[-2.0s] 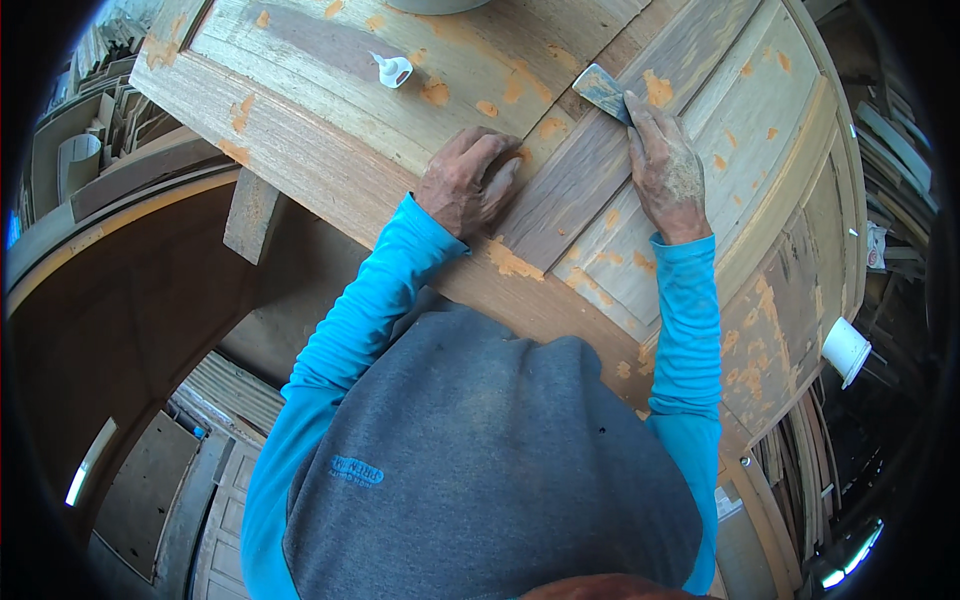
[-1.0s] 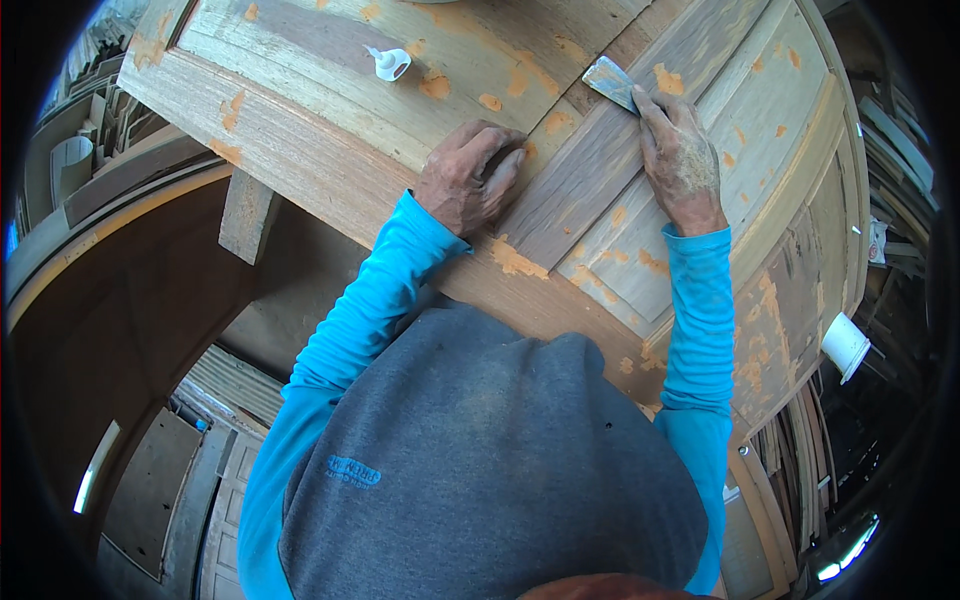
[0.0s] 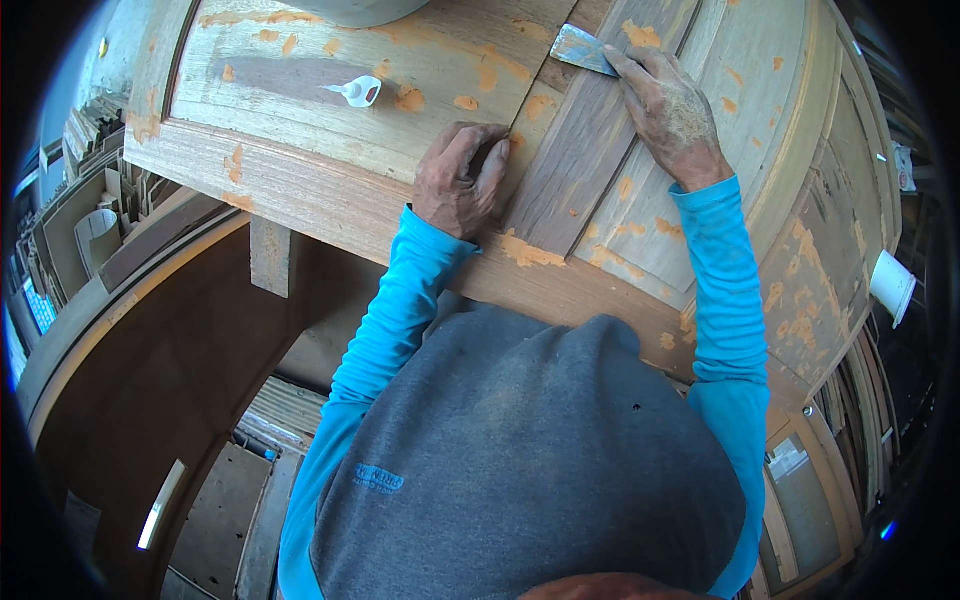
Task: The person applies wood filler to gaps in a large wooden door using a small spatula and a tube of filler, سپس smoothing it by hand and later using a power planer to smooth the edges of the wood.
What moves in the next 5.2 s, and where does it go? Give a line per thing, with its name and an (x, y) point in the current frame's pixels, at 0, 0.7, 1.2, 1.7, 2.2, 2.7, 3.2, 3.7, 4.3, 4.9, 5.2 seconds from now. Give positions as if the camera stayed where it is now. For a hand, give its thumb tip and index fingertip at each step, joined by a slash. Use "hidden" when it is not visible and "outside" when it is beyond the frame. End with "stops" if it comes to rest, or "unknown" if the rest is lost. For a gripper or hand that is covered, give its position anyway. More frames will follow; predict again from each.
wooden-handled metal putty knife: (606, 61) (600, 58) (623, 65) (637, 116) (621, 123) (615, 116) stops
small white glue bottle with nozzle: (360, 91) (360, 91) (360, 91) (360, 91) (410, 89) (526, 118) (630, 107) (628, 82) stops
left hand: (502, 147)/(500, 133) (502, 150)/(502, 137) (499, 142)/(499, 131) (367, 134)/(323, 137) (427, 92)/(419, 86) (540, 139)/(529, 115) (567, 150)/(566, 107) (435, 173)/(432, 153) (441, 171)/(435, 155) stops
right hand: (627, 85)/(610, 50) (631, 79)/(607, 49) (650, 84)/(629, 53) (644, 139)/(642, 99) (604, 140)/(621, 100) (596, 164)/(615, 108) (626, 124)/(626, 112) (634, 81)/(630, 92) (628, 75)/(625, 81) stops

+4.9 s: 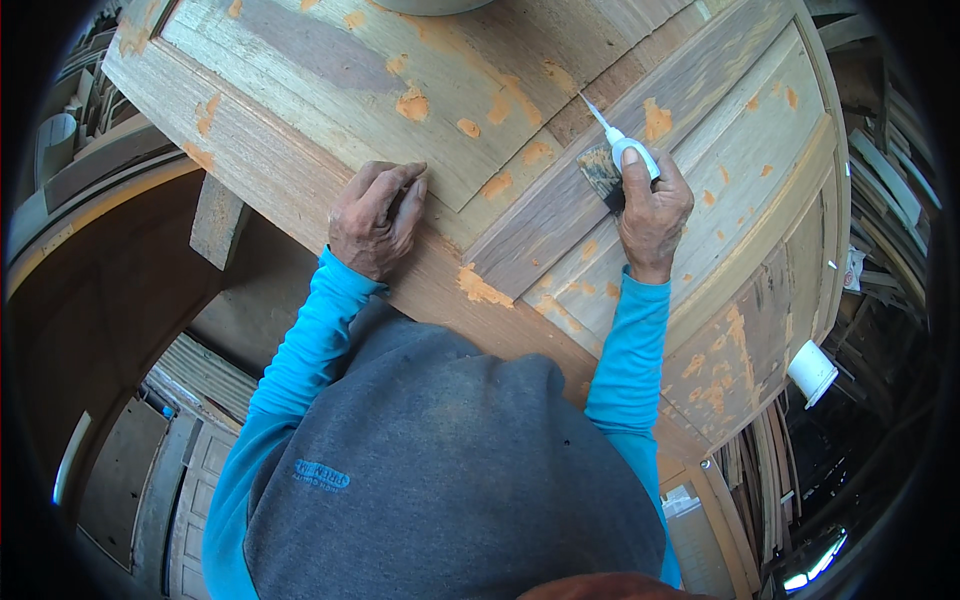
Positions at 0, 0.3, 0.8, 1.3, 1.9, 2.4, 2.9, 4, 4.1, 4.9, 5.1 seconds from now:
wooden-handled metal putty knife: (609, 187) (609, 187) (609, 187) (609, 187) (609, 187) (609, 187) (618, 204) (637, 144) (638, 145) (646, 145) (646, 149)
small white glue bottle with nozzle: (627, 151) (627, 151) (628, 154) (627, 153) (638, 151) (500, 205) (296, 150) (309, 133) stops
left hand: (420, 186)/(420, 168) (421, 185)/(420, 167) (419, 184)/(421, 167) (422, 185)/(421, 169) (412, 185)/(416, 166) (464, 210)/(460, 169) (304, 145)/(305, 118) (321, 126)/(314, 107) stops
right hand: (631, 149)/(624, 153) (629, 149)/(623, 155) (633, 153)/(626, 157) (629, 152)/(625, 154) (648, 152)/(630, 158) (501, 222)/(508, 197) (619, 233)/(639, 206) (660, 176)/(654, 147) (661, 175)/(655, 147) (671, 175)/(665, 148) (672, 177)/(664, 150)

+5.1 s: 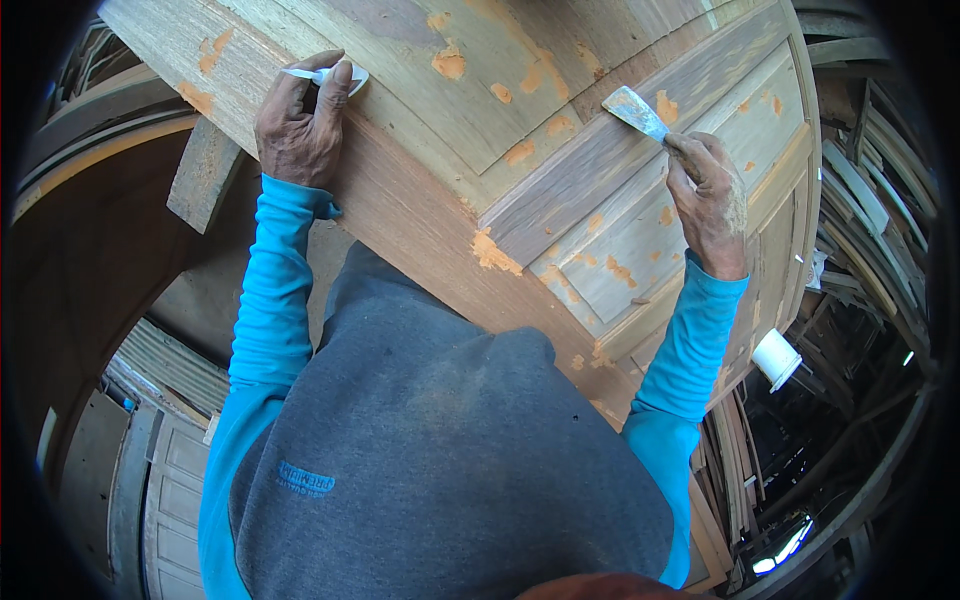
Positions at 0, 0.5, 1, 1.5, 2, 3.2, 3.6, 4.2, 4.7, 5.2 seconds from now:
wooden-handled metal putty knife: (662, 133) (673, 125) (667, 111) (654, 87) (644, 51) (657, 57) (699, 134) (659, 209) (678, 198) (678, 198)
small white glue bottle with nozzle: (334, 76) (337, 75) (336, 75) (336, 77) (336, 77) (335, 78) (334, 79) (332, 81) (456, 136) (441, 126)
left hand: (347, 71)/(339, 55) (347, 70)/(338, 55) (349, 71)/(338, 55) (348, 71)/(339, 55) (348, 72)/(338, 57) (345, 76)/(334, 57) (341, 72)/(332, 56) (328, 70)/(330, 54) (457, 124)/(465, 104) (439, 113)/(444, 97)
right hand: (678, 161)/(673, 138) (693, 153)/(688, 127) (689, 129)/(687, 112) (670, 85)/(672, 53) (655, 45)/(665, 3) (651, 47)/(661, 8) (698, 117)/(721, 81) (655, 185)/(692, 165) (488, 203)/(529, 151) (484, 203)/(521, 155)

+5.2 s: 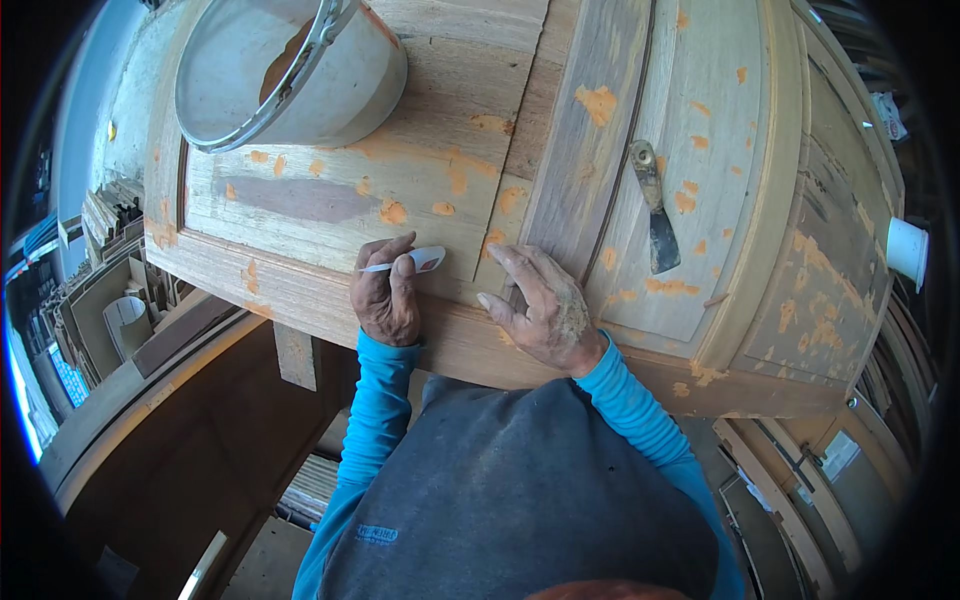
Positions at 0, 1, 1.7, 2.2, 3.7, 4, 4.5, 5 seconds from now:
small white glue bottle with nozzle: (417, 261) (594, 195) (594, 167) (589, 164) (596, 168) (596, 168) (587, 173) (580, 170)
left hand: (404, 256)/(410, 235) (425, 280)/(418, 229) (423, 264)/(418, 226) stops
right hand: (487, 300)/(496, 243) (591, 210)/(595, 195) (590, 176)/(598, 174) (585, 171)/(594, 173) (592, 174)/(601, 180) (591, 176)/(600, 180) (582, 179)/(590, 176) (576, 178)/(580, 171)

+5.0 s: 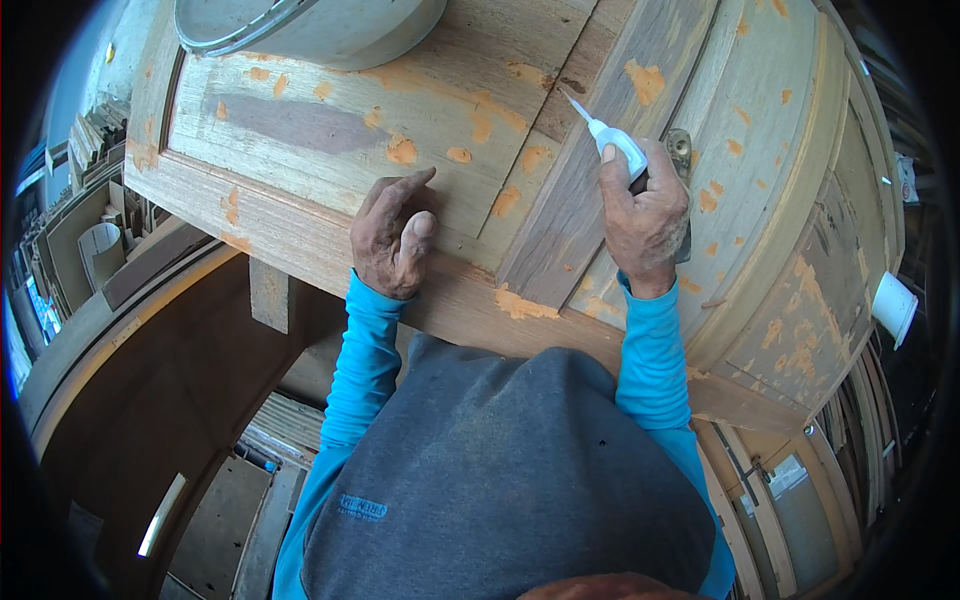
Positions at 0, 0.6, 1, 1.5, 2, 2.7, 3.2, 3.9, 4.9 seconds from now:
small white glue bottle with nozzle: (615, 145) (622, 150) (624, 152) (626, 154) (608, 152) (614, 155) (622, 160) (656, 183) (649, 239)
left hand: (435, 213)/(427, 172) (437, 213)/(427, 173) (434, 214)/(426, 172) (436, 214)/(425, 170) (436, 216)/(426, 171) (435, 214)/(425, 172) (434, 215)/(426, 171) (436, 214)/(426, 172) (415, 215)/(412, 191)
right hand: (610, 153)/(614, 146) (615, 156)/(617, 150) (620, 157)/(622, 151) (622, 161)/(625, 163) (604, 159)/(610, 155) (612, 165)/(614, 158) (617, 167)/(619, 163) (651, 200)/(655, 178) (626, 247)/(641, 215)

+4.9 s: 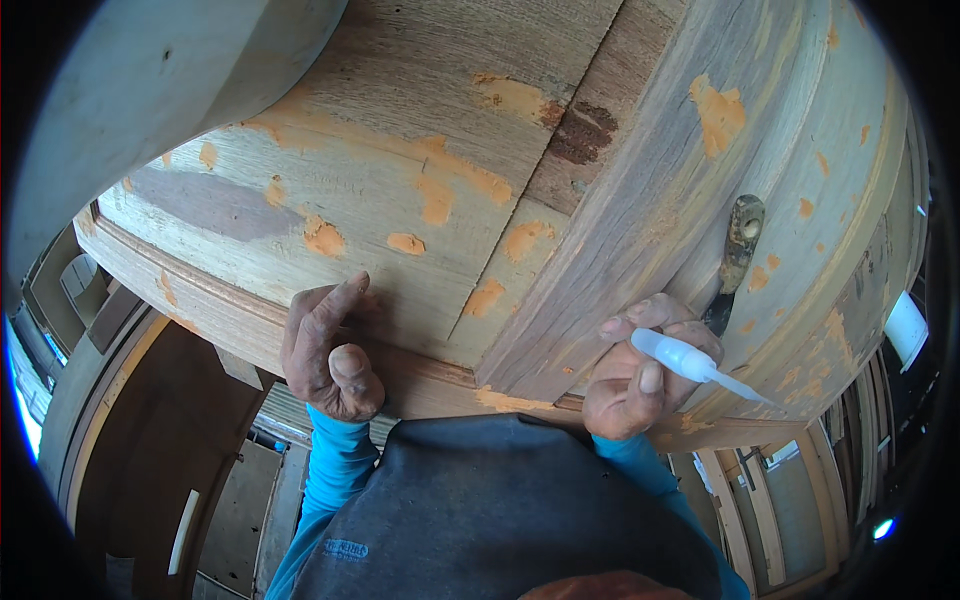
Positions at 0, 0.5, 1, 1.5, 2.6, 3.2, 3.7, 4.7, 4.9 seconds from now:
wooden-handled metal putty knife: (732, 270) (732, 270) (732, 270) (732, 270) (666, 335) (676, 445) (664, 449) (671, 451) (684, 448)
small white glue bottle with nozzle: (679, 357) (678, 353) (669, 331) (661, 302) (250, 291) (241, 229) (253, 221) (276, 251) (570, 325)
left hand: (350, 355)/(355, 275) (357, 344)/(357, 271) (389, 326)/(364, 260) (381, 312)/(369, 247) (255, 291)/(250, 245) (249, 229)/(253, 203) (298, 225)/(254, 196) (301, 249)/(313, 215) (592, 340)/(582, 297)
right hand: (646, 367)/(674, 316) (648, 364)/(666, 319) (639, 345)/(667, 301) (639, 320)/(662, 271) (644, 330)/(674, 319) (664, 436)/(683, 425) (649, 441)/(680, 427) (662, 442)/(687, 433) (671, 442)/(695, 432)

